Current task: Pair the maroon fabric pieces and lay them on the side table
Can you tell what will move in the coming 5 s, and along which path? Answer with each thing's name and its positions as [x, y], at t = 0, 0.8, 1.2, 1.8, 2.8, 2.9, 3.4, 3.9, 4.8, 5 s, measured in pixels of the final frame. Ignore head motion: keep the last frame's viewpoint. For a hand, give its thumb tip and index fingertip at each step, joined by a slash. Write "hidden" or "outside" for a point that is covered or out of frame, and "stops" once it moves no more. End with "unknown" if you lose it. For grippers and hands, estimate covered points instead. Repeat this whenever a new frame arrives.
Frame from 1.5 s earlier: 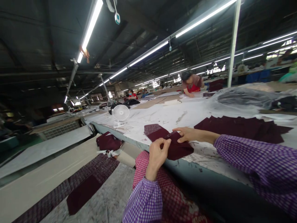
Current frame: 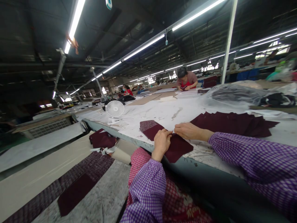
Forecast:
maroon fabric piece: [178, 147] [178, 147] [176, 147] [175, 147] [174, 148] [176, 147] [214, 126] hidden hidden hidden
maroon fabric piece: [153, 131] [153, 131] [153, 131] [153, 131] [153, 131] [153, 131] [155, 129] [154, 129] [149, 143] [150, 136]
left hand: [171, 135]/[173, 132] [171, 136]/[174, 135] [162, 138]/[165, 138] [159, 139]/[160, 140] [154, 138]/[156, 135] [157, 138]/[157, 135] [159, 134]/[161, 135] [151, 131]/[152, 131] [136, 138]/[137, 139] [136, 137]/[138, 137]
right hand: [176, 132]/[177, 134] [176, 133]/[173, 136] [178, 135]/[175, 138] [175, 137]/[166, 139] [170, 139]/[161, 138] [171, 139]/[167, 137] unknown

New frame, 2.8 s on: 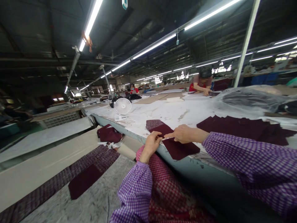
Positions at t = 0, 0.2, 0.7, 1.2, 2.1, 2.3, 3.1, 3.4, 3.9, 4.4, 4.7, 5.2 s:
maroon fabric piece: [180, 148] [181, 148] [223, 130] hidden hidden hidden hidden hidden hidden hidden hidden hidden
maroon fabric piece: [161, 129] [161, 129] [163, 128] [162, 128] [157, 141] [160, 133] [190, 152] [198, 156] [201, 156] stops
left hand: [160, 137]/[162, 134] [162, 138]/[163, 134] [165, 134]/[167, 135] [157, 130]/[158, 130] [143, 135]/[144, 136] [143, 134]/[145, 134] [167, 132]/[169, 138] [184, 140]/[183, 140] [188, 141]/[190, 139] [187, 141]/[189, 140] [187, 140]/[191, 140] [187, 141]/[192, 141]

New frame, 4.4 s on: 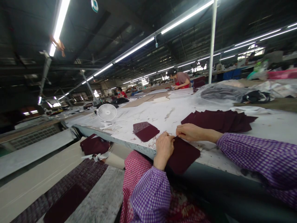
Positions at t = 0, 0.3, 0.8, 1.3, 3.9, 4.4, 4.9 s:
maroon fabric piece: [147, 133] [147, 133] [147, 133] [147, 133] [130, 128] [122, 145] [146, 134]
left hand: [173, 140]/[175, 138] [173, 139]/[176, 138] [173, 140]/[178, 139] [163, 145]/[165, 146] [132, 133]/[133, 135] [120, 140]/[120, 140] [132, 139]/[134, 137]
right hand: [180, 135]/[180, 137] [181, 137]/[180, 139] [180, 136]/[177, 140] [182, 139]/[176, 144] [147, 136]/[146, 137] [152, 137]/[155, 141] [149, 124]/[142, 139]

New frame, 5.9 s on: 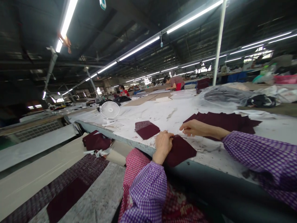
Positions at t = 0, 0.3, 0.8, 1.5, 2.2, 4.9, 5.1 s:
maroon fabric piece: [148, 131] [148, 131] [148, 131] [148, 131] [148, 131] [120, 133] [118, 135]
left hand: [172, 138]/[175, 135] [172, 138]/[176, 136] [172, 137]/[176, 138] [169, 139]/[172, 139] [161, 142]/[163, 141] [114, 133]/[115, 135] [119, 134]/[120, 136]

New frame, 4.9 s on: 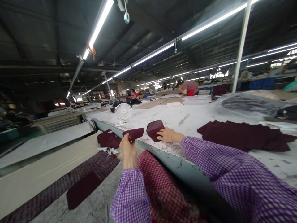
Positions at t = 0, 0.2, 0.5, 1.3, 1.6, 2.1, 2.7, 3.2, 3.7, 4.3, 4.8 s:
maroon fabric piece: [134, 134] [132, 135] [164, 140] [189, 156] [194, 160] [198, 164] [198, 165] [198, 163] [196, 162] stops
left hand: [129, 133]/[129, 135] [134, 135]/[134, 137] [168, 146]/[170, 147] [162, 137]/[164, 139] [188, 142]/[187, 140] [191, 145]/[194, 146] [191, 145]/[195, 146] [192, 146]/[196, 147] [179, 147]/[181, 149] [173, 145]/[176, 145] [172, 149]/[175, 150]
right hand: [158, 138]/[156, 137] [158, 137]/[156, 134] [169, 126]/[168, 131] [195, 152]/[186, 136] [198, 154]/[189, 137] [201, 143]/[197, 145] [199, 145]/[199, 147] [200, 144]/[193, 146] [201, 146]/[194, 150] [196, 147]/[181, 148] [192, 146]/[179, 149]

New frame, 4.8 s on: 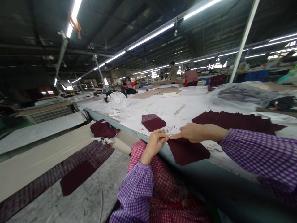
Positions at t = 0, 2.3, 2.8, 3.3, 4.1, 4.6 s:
maroon fabric piece: [154, 124] [151, 120] [119, 132] [141, 138] [189, 153] [204, 156]
left hand: [167, 138]/[169, 139] [146, 122]/[146, 124] [121, 129]/[123, 129] [134, 130]/[136, 126] [164, 129]/[165, 129] [191, 138]/[193, 138]
right hand: [187, 135]/[173, 138] [152, 124]/[152, 124] [150, 125]/[149, 123] [161, 153]/[164, 165] [191, 141]/[182, 130] [205, 139]/[197, 134]

